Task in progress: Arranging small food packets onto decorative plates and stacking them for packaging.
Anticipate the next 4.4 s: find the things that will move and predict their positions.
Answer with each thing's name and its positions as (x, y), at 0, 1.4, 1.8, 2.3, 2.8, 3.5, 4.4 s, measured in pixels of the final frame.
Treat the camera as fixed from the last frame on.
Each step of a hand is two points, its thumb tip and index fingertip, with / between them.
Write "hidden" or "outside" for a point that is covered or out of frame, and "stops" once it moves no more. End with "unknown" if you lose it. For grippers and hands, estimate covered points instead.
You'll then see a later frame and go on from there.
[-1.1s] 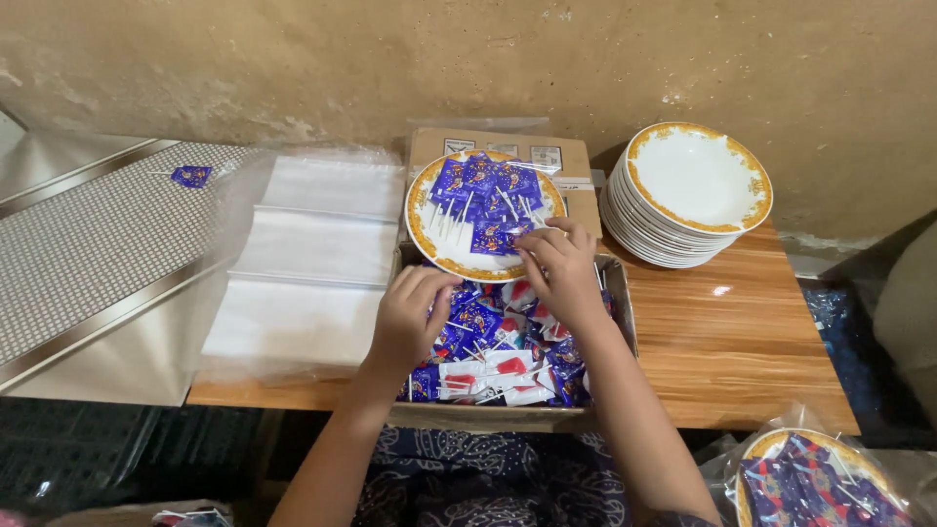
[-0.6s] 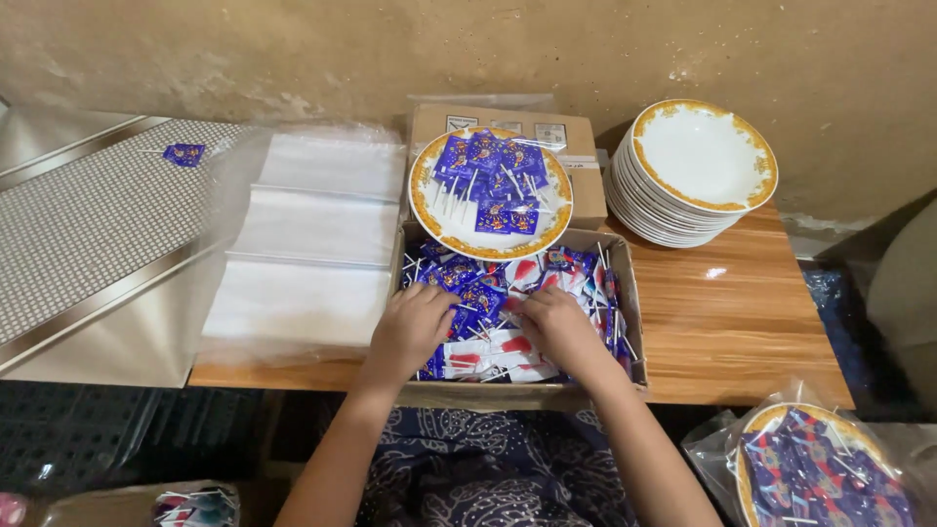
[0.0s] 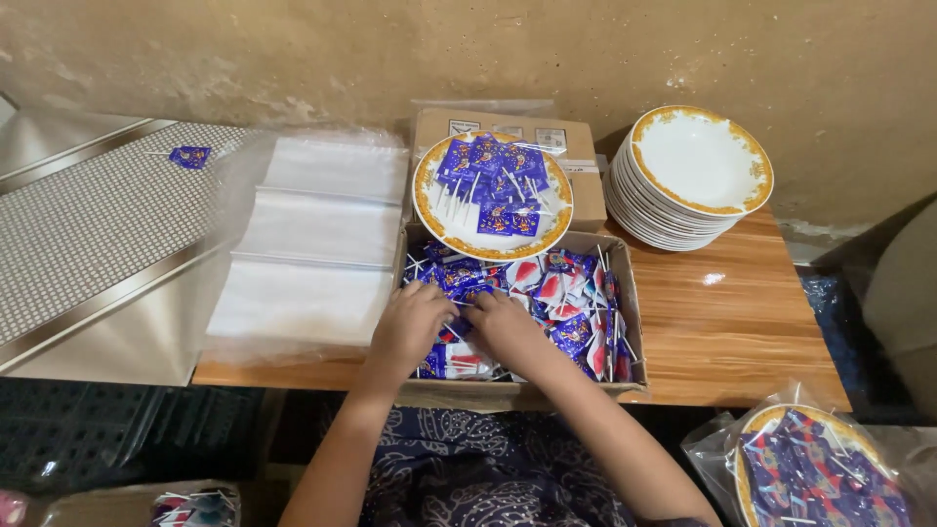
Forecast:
purple lollipop packet: (468, 297) (496, 235) (482, 221) stops
purple lollipop packet: hidden (441, 298) (440, 297) (435, 282) (442, 217) (462, 212) (459, 216)
left hand: (454, 315)/(454, 316) (446, 301)/(452, 293) (444, 300)/(451, 291) (432, 286)/(434, 276) (432, 229)/(439, 223) (458, 221)/(466, 218) (448, 293)/(457, 287)
right hand: (469, 335)/(468, 318) (513, 253)/(514, 250) (492, 239)/(490, 237) (486, 230)/(489, 222) (483, 225)/(489, 213) (482, 225)/(489, 215) (490, 291)/(485, 284)

